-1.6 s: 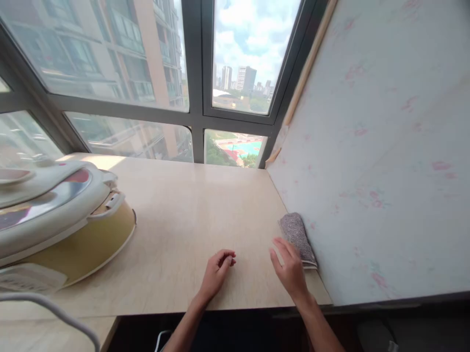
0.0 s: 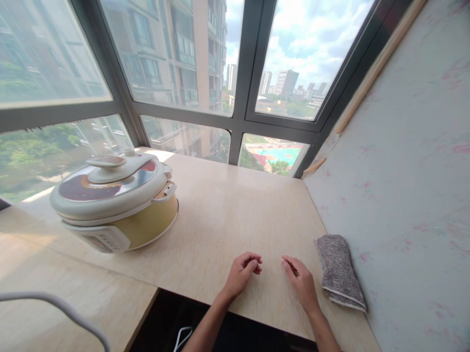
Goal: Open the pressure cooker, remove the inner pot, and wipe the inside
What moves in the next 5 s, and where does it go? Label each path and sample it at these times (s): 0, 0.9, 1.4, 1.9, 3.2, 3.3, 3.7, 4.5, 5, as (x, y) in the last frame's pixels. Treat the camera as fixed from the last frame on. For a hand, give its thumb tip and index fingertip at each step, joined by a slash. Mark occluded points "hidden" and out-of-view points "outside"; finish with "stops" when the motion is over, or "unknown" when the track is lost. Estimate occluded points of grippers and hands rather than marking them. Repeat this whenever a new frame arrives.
yellow and white pressure cooker body: (121, 218) (121, 218) (121, 218) (121, 218) (121, 218) (121, 218) (121, 218) (128, 222) (169, 226)
white and maroon cooker lid: (110, 182) (110, 182) (110, 182) (110, 182) (110, 182) (110, 182) (110, 182) (115, 189) (161, 194)
left hand: (256, 260)/(260, 260) (257, 258)/(259, 260) (256, 255)/(256, 256) (254, 253)/(254, 254) (99, 227)/(109, 222) (45, 217)/(54, 211) (53, 180)/(44, 183) (78, 186)/(74, 187) (113, 196)/(111, 197)
right hand: (284, 262)/(280, 259) (283, 262)/(279, 259) (282, 264)/(277, 262) (283, 264)/(276, 262) (208, 238)/(209, 234) (191, 225)/(195, 220) (165, 192)/(171, 191) (164, 197)/(165, 202) (209, 197)/(212, 204)

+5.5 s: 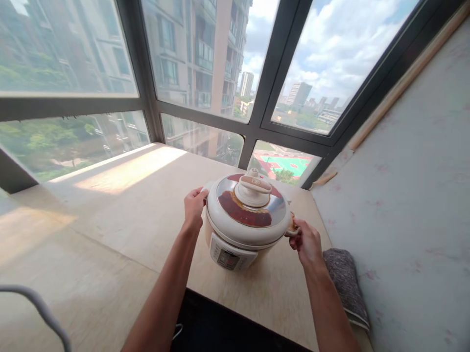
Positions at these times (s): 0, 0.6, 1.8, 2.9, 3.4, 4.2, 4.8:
white and maroon cooker lid: (248, 203) (251, 204) (248, 204) (248, 205) (247, 205) (246, 203) (262, 185)
left hand: (208, 190)/(207, 190) (213, 188)/(213, 187) stops
right hand: (292, 219)/(293, 228) (294, 218)/(291, 218) (235, 186)/(246, 181) (238, 188)/(248, 183) (237, 182)/(248, 179) (240, 181)/(251, 177) (252, 161)/(262, 169)

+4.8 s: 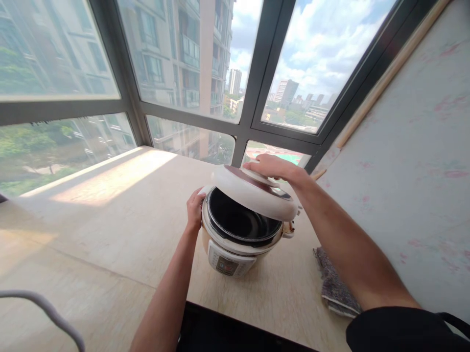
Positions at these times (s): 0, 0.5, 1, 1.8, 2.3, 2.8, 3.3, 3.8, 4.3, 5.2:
yellow and white pressure cooker body: (241, 233) (242, 230) (240, 228) (237, 231) (241, 226) (233, 227) (215, 229) stops
white and maroon cooker lid: (256, 189) (294, 165) (292, 191) (291, 204) (293, 202) (310, 203) stops
black and copper inner pot: (242, 217) (242, 217) (242, 217) (242, 217) (242, 217) (234, 216) (218, 217) (218, 214) (218, 214) (232, 189)
left hand: (204, 193)/(208, 190) (203, 193)/(207, 190) (206, 193)/(209, 194) (204, 195)/(201, 197) (206, 194)/(206, 200) (193, 198)/(193, 207) (175, 193)/(178, 195) (150, 190)/(161, 191) (164, 194)/(171, 192) (156, 172)/(162, 157)
right hand: (245, 165)/(255, 172) (292, 146)/(295, 159) (287, 178)/(294, 178) (287, 193)/(292, 193) (284, 192)/(286, 191) (281, 209)/(274, 208) (265, 213)/(261, 211) (263, 197)/(254, 194) (266, 191)/(250, 194) (296, 175)/(289, 168)

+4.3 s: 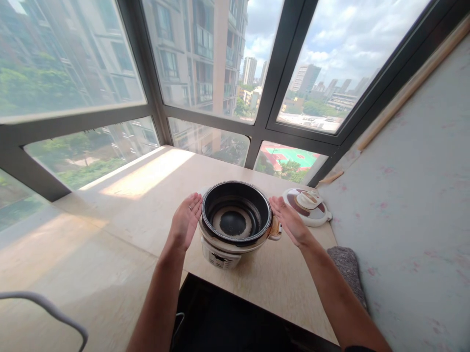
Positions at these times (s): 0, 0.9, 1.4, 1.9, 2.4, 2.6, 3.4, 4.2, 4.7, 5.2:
black and copper inner pot: (236, 213) (251, 196) (345, 200) (343, 236) (326, 248) (317, 246) (310, 238) stops
gray cloth: (347, 274) (347, 274) (347, 274) (347, 274) (347, 274) (347, 274) (347, 274) (347, 303) (345, 339) (333, 343)
left hand: (193, 196)/(198, 194) (193, 182)/(196, 170) (288, 193)/(289, 172) (328, 247)/(318, 225) (315, 270)/(306, 249) (306, 266)/(296, 247) (301, 256)/(293, 237) (305, 298)/(309, 287) (332, 332)/(319, 301) (313, 308)/(316, 311)
right hand: (280, 196)/(264, 196) (308, 186)/(302, 177) (383, 207)/(412, 184) (373, 238)/(389, 222) (349, 245)/(357, 232) (340, 243)/(347, 229) (342, 233)/(343, 229) (333, 300)/(358, 285) (336, 329)/(339, 305) (338, 336)/(329, 297)

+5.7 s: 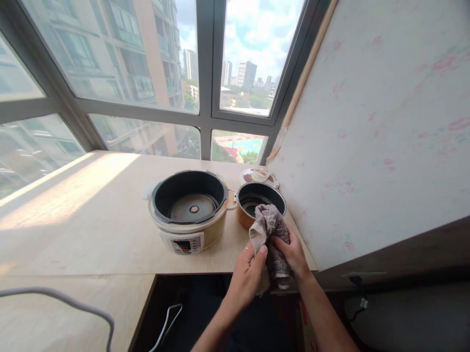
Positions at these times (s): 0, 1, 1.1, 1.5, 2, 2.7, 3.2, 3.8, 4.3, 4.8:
gray cloth: (269, 242) (228, 160) (224, 161) (201, 182) (163, 197) (184, 181) (183, 185) (169, 189) (191, 196) (187, 196)
right hand: (269, 234)/(272, 221) (233, 169)/(228, 169) (228, 163)/(224, 168) (195, 178)/(201, 182) (168, 208)/(171, 201) (213, 209)/(204, 219) (210, 203)/(204, 210) (187, 204)/(182, 194) (196, 196)/(196, 197) (187, 200)/(188, 198)

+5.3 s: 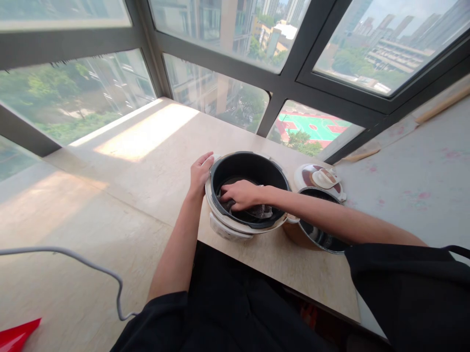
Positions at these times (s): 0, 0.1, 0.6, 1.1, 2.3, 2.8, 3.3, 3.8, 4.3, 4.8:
gray cloth: (246, 205) (247, 205) (254, 194) (238, 203) (261, 185) (237, 203) (264, 210) (263, 175) (226, 177) (221, 184)
right hand: (231, 207)/(219, 203) (237, 212)/(223, 210) (246, 183)/(245, 178) (231, 204)/(221, 191) (267, 194)/(264, 202) (240, 208)/(225, 194) (272, 213)/(253, 209) (271, 175)/(263, 183) (230, 175)/(222, 172) (227, 178)/(223, 176)

